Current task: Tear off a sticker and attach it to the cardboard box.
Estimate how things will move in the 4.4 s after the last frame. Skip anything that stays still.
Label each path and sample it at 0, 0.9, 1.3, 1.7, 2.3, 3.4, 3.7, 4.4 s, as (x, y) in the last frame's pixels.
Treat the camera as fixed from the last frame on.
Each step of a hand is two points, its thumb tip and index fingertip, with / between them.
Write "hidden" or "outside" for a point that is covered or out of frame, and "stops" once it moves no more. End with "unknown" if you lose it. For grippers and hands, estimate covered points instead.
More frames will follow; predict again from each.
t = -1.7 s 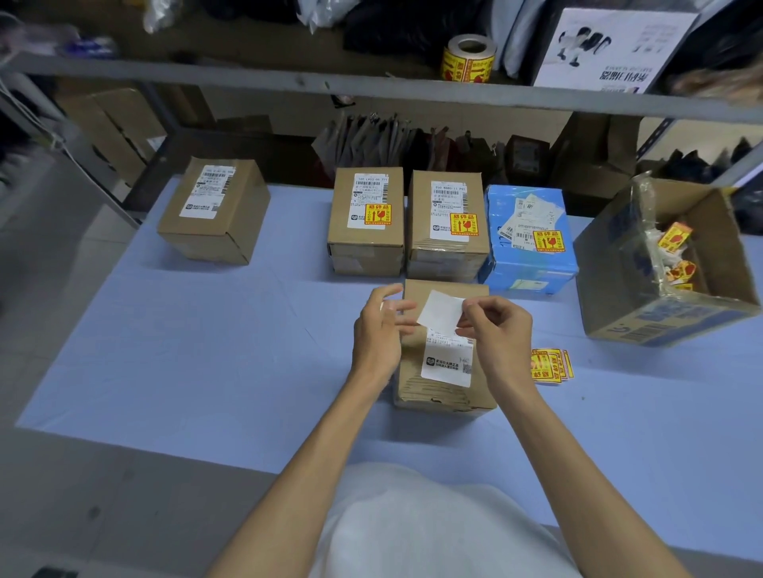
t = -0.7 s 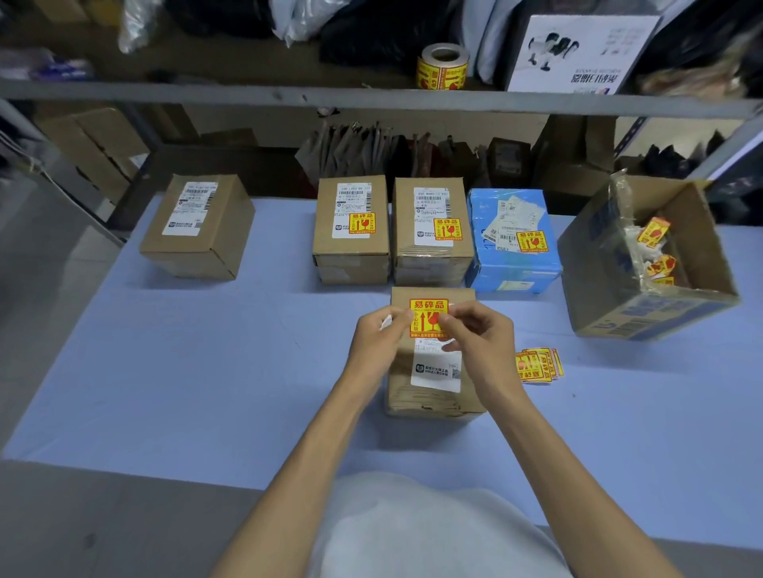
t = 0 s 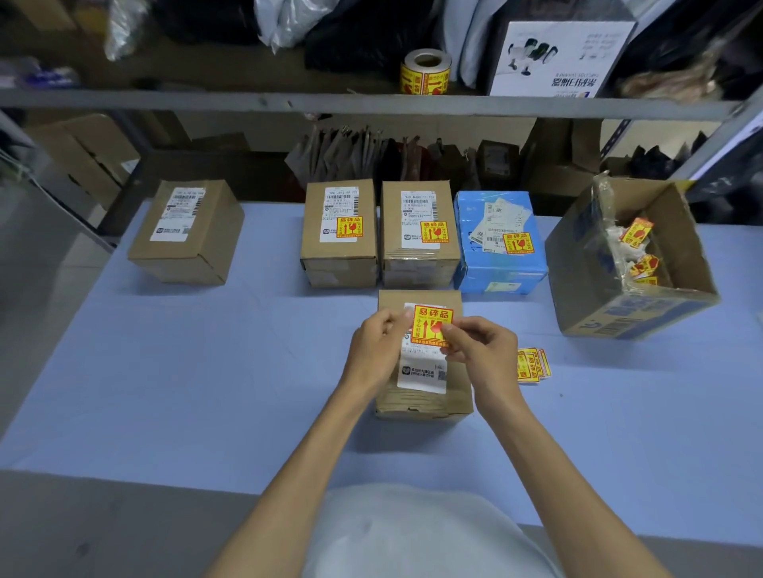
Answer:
yellow fragile sticker: (432, 325) (443, 349) (441, 354) (441, 356) stops
left hand: (408, 309)/(414, 328) (430, 344)/(427, 346) (429, 351)/(423, 352) (431, 354)/(407, 333) (425, 355)/(405, 339) (435, 344)/(370, 319) (431, 349)/(377, 331) (432, 368)/(376, 326)
right hand: (444, 324)/(444, 324) (455, 349)/(462, 352) (451, 348)/(478, 332) (452, 349)/(479, 334) (449, 354)/(475, 342) (437, 336)/(464, 338) (439, 343)/(463, 340) (446, 360)/(453, 342)

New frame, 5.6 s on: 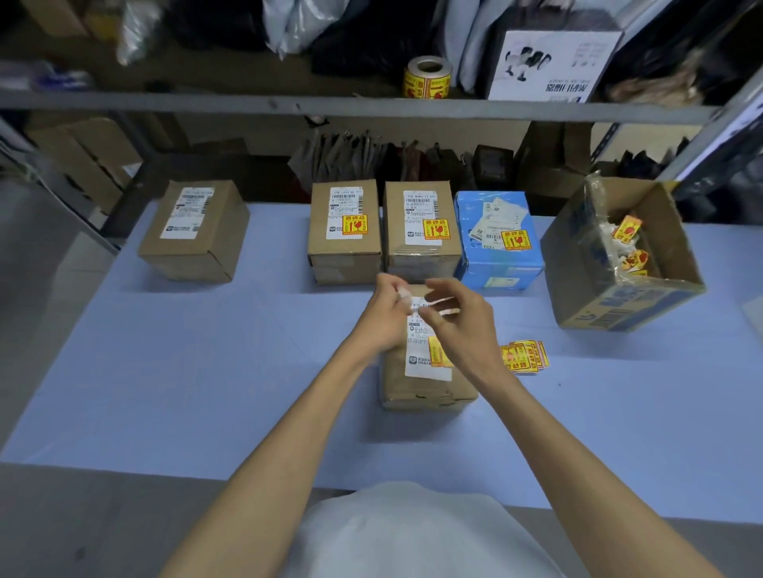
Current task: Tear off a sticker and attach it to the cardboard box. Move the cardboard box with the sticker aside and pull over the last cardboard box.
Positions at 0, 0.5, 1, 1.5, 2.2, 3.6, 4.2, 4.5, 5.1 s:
brown cardboard box with worn edge: (426, 352) (426, 352) (426, 352) (426, 352) (426, 352) (427, 346) (347, 339) (250, 325) (267, 225)
yellow fragile sticker: (439, 350) (439, 350) (439, 350) (439, 350) (439, 350) (439, 350) (364, 343) (263, 325) (277, 225)
white sticker backing paper: (412, 303) (478, 249) (548, 238) (619, 226) hidden hidden hidden hidden hidden
left hand: (405, 296)/(405, 288) (473, 244)/(481, 241) (526, 234)/(528, 237) (615, 217)/(621, 217) (664, 207)/(659, 198) (413, 332)/(395, 285) (324, 351)/(307, 316) (217, 330)/(207, 298) (240, 231)/(229, 204)
right hand: (419, 306)/(424, 285) (488, 245)/(481, 240) (530, 252)/(529, 237) (630, 218)/(628, 212) (688, 212)/(672, 208) (456, 347)/(475, 303) (363, 351)/(381, 301) (257, 334)/(283, 290) (267, 236)/(288, 213)

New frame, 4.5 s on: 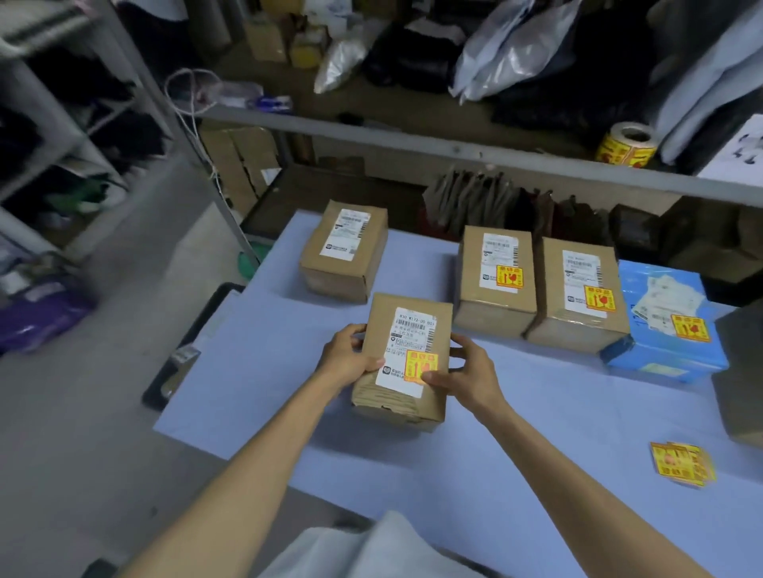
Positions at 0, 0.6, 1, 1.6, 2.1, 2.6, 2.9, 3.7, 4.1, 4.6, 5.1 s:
brown cardboard box with worn edge: (404, 361) (425, 261) (423, 257) (422, 263) stops
brown cardboard box with white label: (345, 249) (345, 249) (345, 249) (345, 249) (352, 251) (323, 285) (346, 332) (583, 425) (581, 409) (572, 413) (571, 413)
yellow fragile sticker: (421, 366) (439, 264) stops
left hand: (383, 363)/(370, 326) (406, 265)/(395, 236) (409, 264)/(399, 234) (373, 235)/(374, 213) (336, 257)/(316, 237) (294, 283)/(280, 262) (319, 344)/(295, 308) (570, 421)/(548, 375) (570, 402)/(550, 365) (566, 413)/(543, 380) (565, 412)/(536, 381)
right hand: (422, 377)/(446, 335) (432, 276)/(454, 256) (424, 276)/(441, 259) (412, 257)/(413, 241) (342, 257)/(380, 223) (324, 295)/(344, 259) (355, 352)/(377, 301) (617, 449)/(653, 414) (617, 421)/(641, 391) (658, 433)/(654, 411) (677, 469)/(678, 479)

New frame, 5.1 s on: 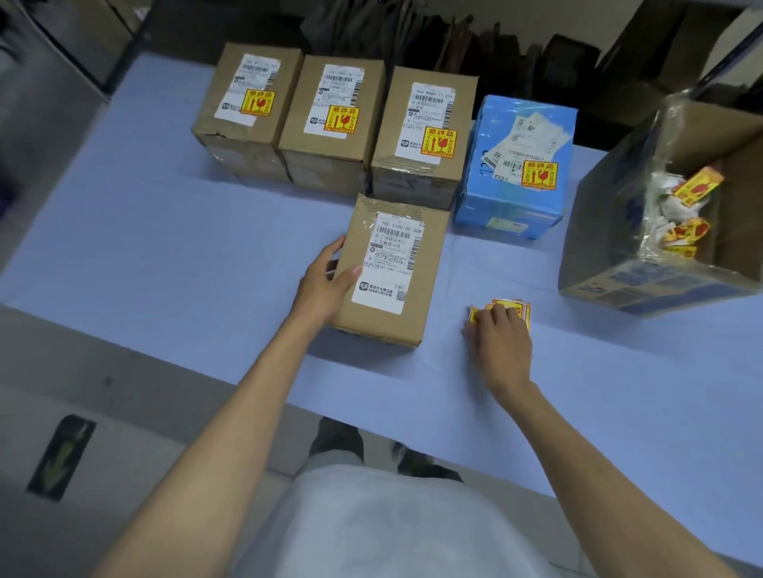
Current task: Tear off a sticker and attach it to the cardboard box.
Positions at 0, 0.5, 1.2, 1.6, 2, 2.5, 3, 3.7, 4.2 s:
yellow fragile sticker: (491, 311) (428, 271) (403, 260) (394, 259) (373, 267) stops
left hand: (359, 265)/(344, 237) (420, 278)/(425, 275) (374, 245)/(383, 252) (372, 245)/(381, 255) (368, 239)/(381, 255) (371, 246)/(386, 252) (372, 244)/(384, 250) stops
right hand: (477, 319)/(483, 330) (437, 268)/(435, 266) (416, 246)/(415, 241) (407, 246)/(414, 236) (376, 248)/(370, 242) (379, 247)/(371, 240) (379, 244)/(374, 240) (389, 251)/(372, 239) (376, 246)/(366, 241)

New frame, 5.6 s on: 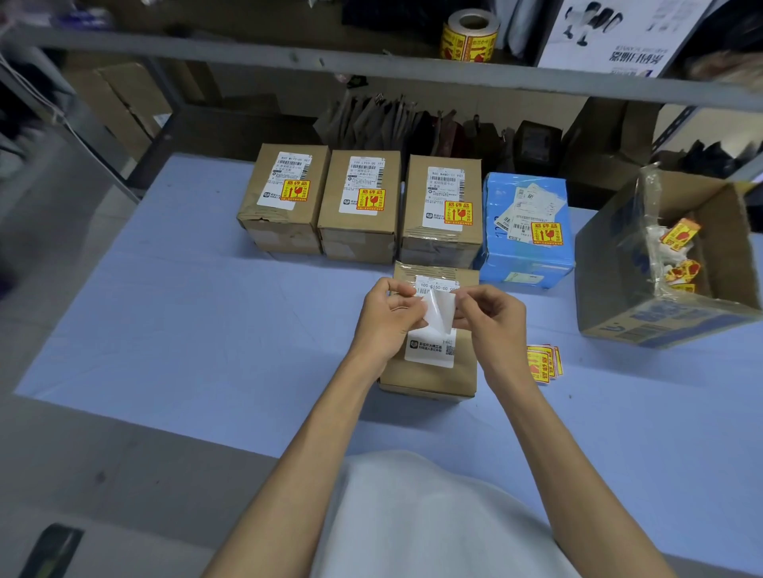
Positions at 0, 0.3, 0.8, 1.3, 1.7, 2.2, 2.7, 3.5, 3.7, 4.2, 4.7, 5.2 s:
yellow fragile sticker: (442, 310) (442, 307) (461, 286) (448, 268) (442, 273) (440, 273) (438, 268) (440, 276) (439, 288) (438, 310) (436, 323) (451, 335)
white sticker backing paper: (428, 306) (423, 302) (414, 297) (387, 272) hidden hidden hidden hidden hidden hidden hidden hidden
left hand: (422, 304)/(415, 295) (413, 301)/(419, 289) (403, 289)/(405, 282) (376, 255)/(394, 273) (379, 262)/(391, 264) (457, 277)/(434, 263) (425, 265)/(424, 266) (418, 263)/(415, 269) (424, 279)/(423, 281) (423, 305)/(419, 307) (424, 319)/(404, 310) (436, 329)/(417, 320)
right hand: (459, 299)/(449, 300) (458, 300)/(448, 299) (485, 278)/(475, 277) (473, 256)/(463, 258) (467, 261)/(456, 264) (459, 268)/(447, 269) (461, 262)/(456, 259) (459, 277)/(458, 276) (458, 285)/(454, 288) (453, 308)/(452, 312) (452, 324)/(470, 299) (472, 329)/(487, 315)

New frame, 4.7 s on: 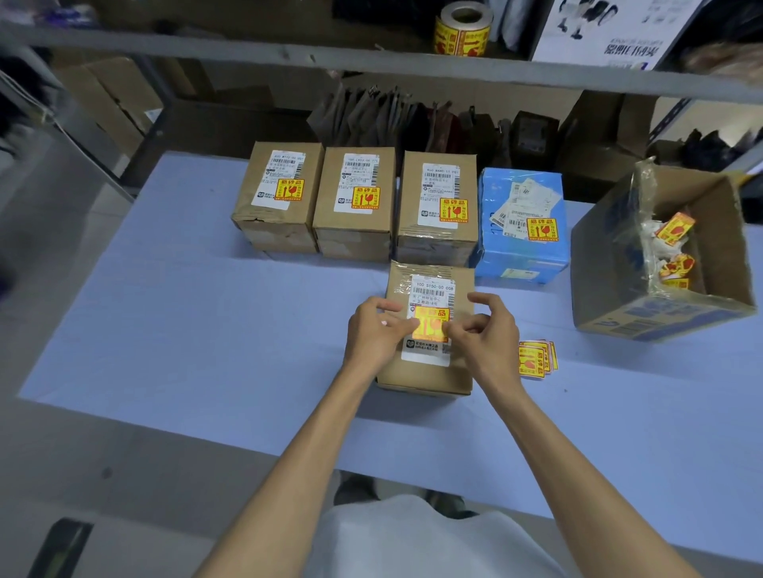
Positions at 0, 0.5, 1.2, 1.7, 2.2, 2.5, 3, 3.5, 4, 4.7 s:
yellow fragile sticker: (432, 323) (446, 335) (448, 337) (448, 338) (447, 336) (447, 337) (447, 338) stops
white sticker backing paper: hidden hidden hidden hidden hidden hidden hidden hidden (428, 288) (492, 268)
left hand: (420, 319)/(400, 309) (432, 329)/(413, 320) (433, 332)/(414, 321) (433, 329)/(409, 320) (434, 313)/(399, 298) (439, 321)/(403, 301) (438, 340)/(414, 313) (434, 344)/(419, 320) (426, 287)/(419, 278) (487, 267)/(489, 268)
right hand: (447, 324)/(465, 298) (467, 328)/(482, 314) (466, 336)/(479, 320) (460, 335)/(488, 316) (449, 317)/(467, 321) (453, 314)/(466, 322) (454, 336)/(457, 322) (451, 344)/(453, 326) (434, 299)/(432, 274) (492, 270)/(504, 265)

